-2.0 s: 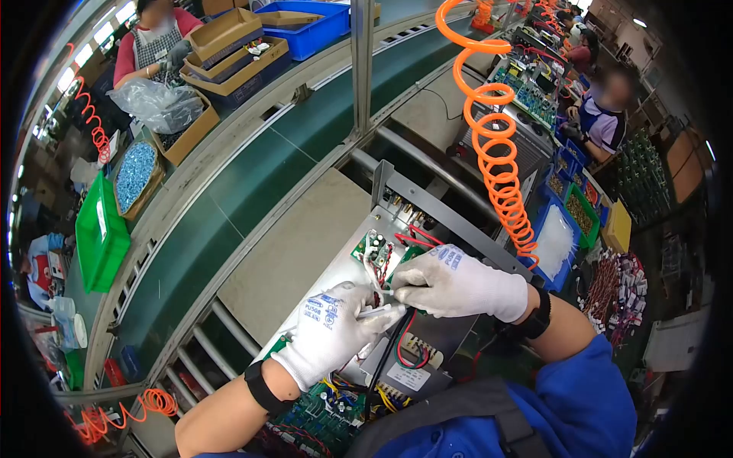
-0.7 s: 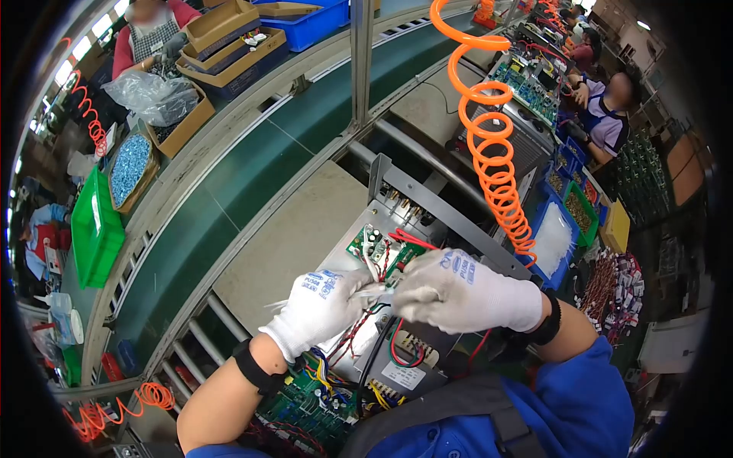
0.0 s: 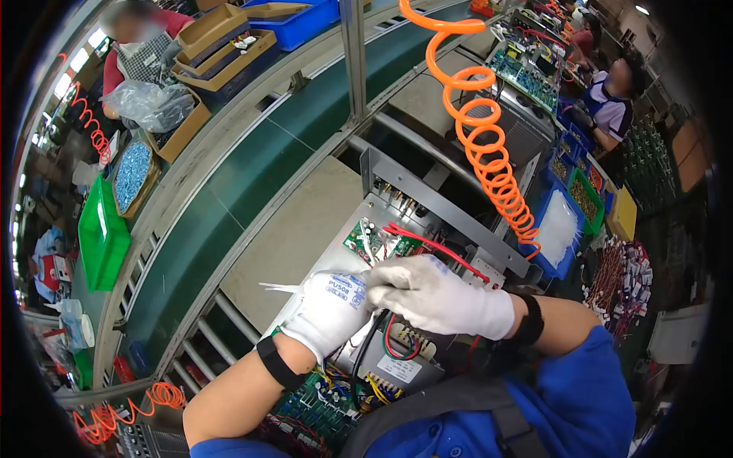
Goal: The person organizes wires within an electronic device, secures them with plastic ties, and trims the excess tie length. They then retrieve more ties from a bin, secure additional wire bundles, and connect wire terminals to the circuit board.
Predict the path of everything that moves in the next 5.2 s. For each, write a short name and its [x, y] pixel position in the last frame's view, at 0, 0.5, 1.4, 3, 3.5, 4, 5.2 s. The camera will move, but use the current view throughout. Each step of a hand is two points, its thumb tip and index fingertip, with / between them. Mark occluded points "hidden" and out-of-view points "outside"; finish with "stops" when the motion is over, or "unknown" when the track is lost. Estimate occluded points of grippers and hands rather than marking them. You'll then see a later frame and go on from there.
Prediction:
white cable tie: [354, 294] [333, 304] hidden hidden hidden hidden [391, 267]
bundle of white, red and black wires: [367, 297] [367, 297] [367, 297] [361, 310] [360, 273] [363, 270] [372, 301]
left hand: [369, 301]/[358, 299] [333, 321]/[341, 297] [318, 309]/[331, 313] [332, 328]/[332, 317] [320, 359]/[340, 340] [324, 362]/[339, 343] [341, 315]/[338, 320]
right hand: [375, 296]/[371, 297] [365, 352]/[320, 315] [315, 311]/[306, 289] [380, 318]/[359, 312] [394, 322]/[371, 307] [383, 325]/[377, 308] [385, 315]/[371, 305]

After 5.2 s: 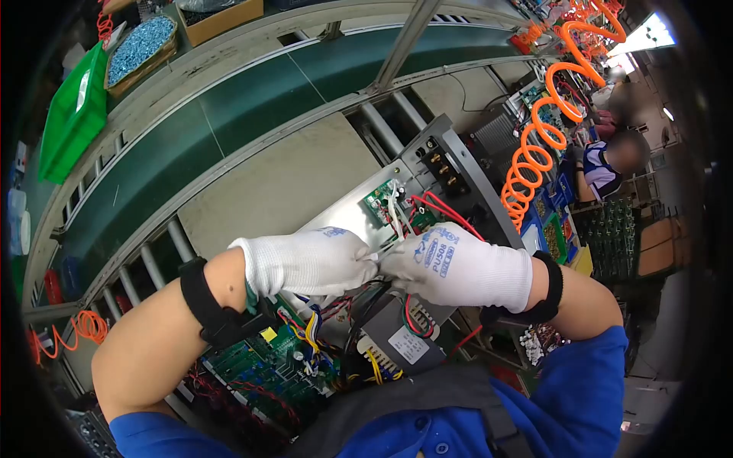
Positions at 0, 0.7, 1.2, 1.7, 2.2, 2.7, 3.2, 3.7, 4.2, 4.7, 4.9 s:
white cable tie: [418, 238] hidden hidden [446, 239] stops
bundle of white, red and black wires: [380, 269] [365, 277] [378, 254] [393, 261] [397, 258] [392, 257] [390, 259] [385, 262] [385, 263] [396, 262] [395, 263]
left hand: [367, 276]/[358, 282] [332, 298]/[329, 303] [353, 271]/[350, 258] [364, 273]/[366, 279] [368, 267]/[356, 267] [369, 267]/[372, 274] [361, 268]/[365, 268] [353, 268]/[361, 268] [353, 272]/[359, 268] [369, 267]/[365, 268] [362, 260]/[364, 252]
right hand: [407, 286]/[393, 273] [401, 280]/[380, 273] [399, 284]/[380, 265] [441, 317]/[430, 300] [415, 295]/[411, 284] [410, 289]/[406, 268] [407, 283]/[406, 272] [414, 335]/[420, 311] [435, 305]/[423, 285] [416, 294]/[418, 288] [414, 311]/[416, 299]

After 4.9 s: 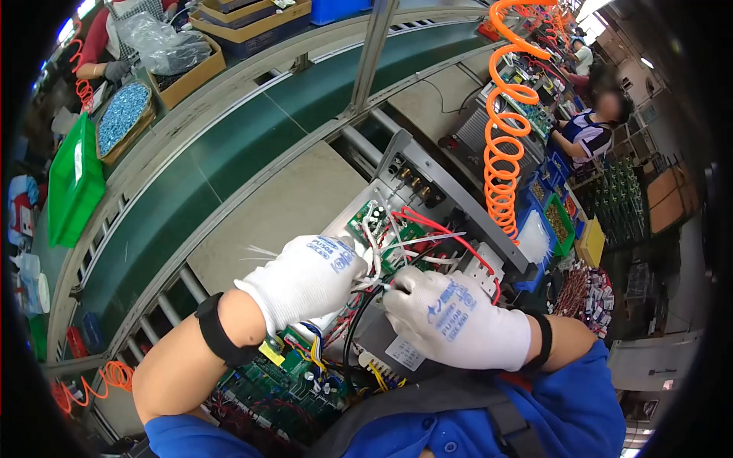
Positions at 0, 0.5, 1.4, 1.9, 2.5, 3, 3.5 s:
bunch of white cable ties: [266, 253] [263, 259] [258, 271] hidden hidden hidden hidden
left hand: [348, 281]/[350, 273] [352, 292]/[354, 280] [360, 298]/[366, 285] [365, 303]/[350, 298] [363, 304]/[353, 310] [365, 307]/[361, 307] [362, 309]/[360, 304]
right hand: [400, 321]/[400, 309] [382, 293]/[381, 287] [378, 296]/[375, 281] [384, 306]/[378, 301] [384, 301]/[382, 297] [380, 307]/[372, 303] [407, 299]/[393, 297]

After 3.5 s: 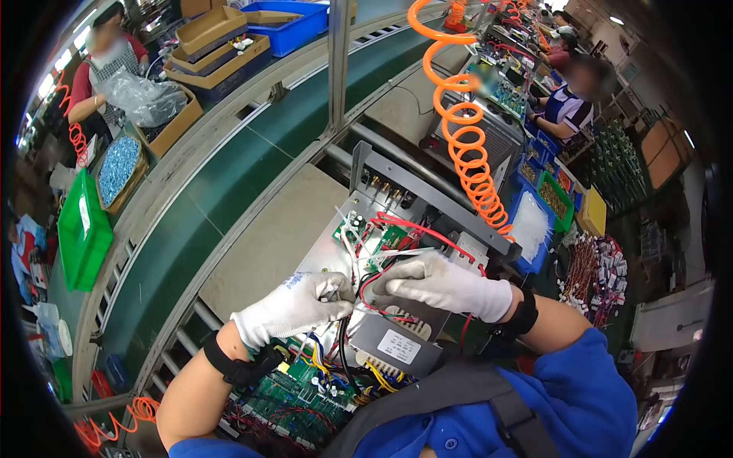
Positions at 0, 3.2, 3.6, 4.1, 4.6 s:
white cable tie: hidden hidden [351, 304] [342, 303] [337, 313]

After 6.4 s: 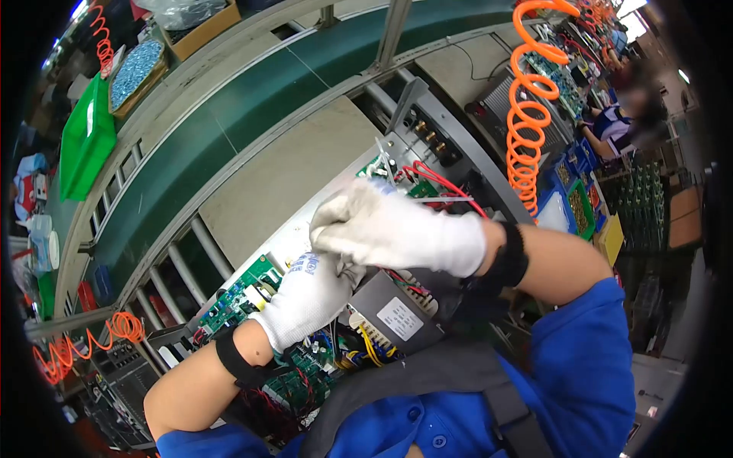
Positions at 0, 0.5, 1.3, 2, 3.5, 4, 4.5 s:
bunch of white cable ties: [321, 234] [321, 233] hidden hidden hidden [560, 205] hidden
bundle of white, red and black wires: [367, 248] [368, 248] [348, 267] [348, 267] hidden hidden hidden
left hand: [357, 269]/[344, 274] [353, 266]/[351, 260] [255, 179]/[285, 178] [401, 449]/[395, 322] [587, 363]/[582, 363] [573, 222]/[580, 211] [570, 256]/[566, 254]
right hand: [322, 236]/[326, 240] [418, 229]/[396, 207] [341, 281]/[326, 238] [385, 390]/[366, 358] [548, 320]/[566, 311] [574, 244]/[582, 229] [575, 267]/[580, 258]

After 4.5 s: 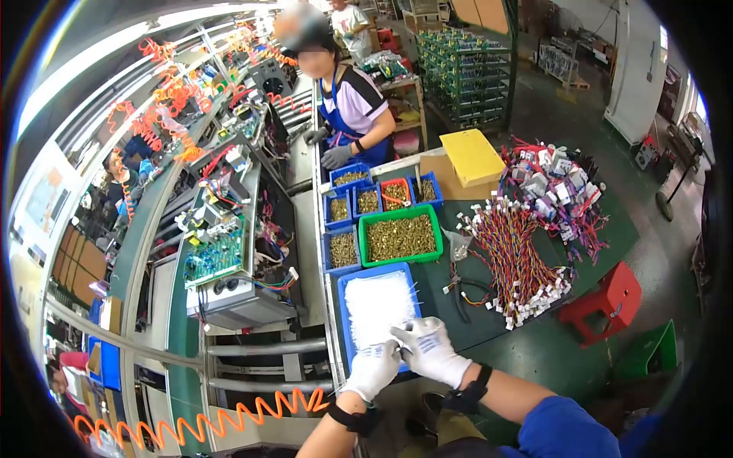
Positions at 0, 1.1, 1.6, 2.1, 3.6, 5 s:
left hand: [389, 353]/[388, 352] [314, 418]/[317, 419] [339, 419]/[341, 420] [337, 433]/[339, 427] [333, 396]/[332, 394] [272, 432]/[278, 430]
right hand: [411, 348]/[405, 333] [412, 301]/[408, 268] [436, 334]/[439, 323] [445, 316]/[448, 310] [351, 366]/[332, 335] [264, 356]/[244, 327]

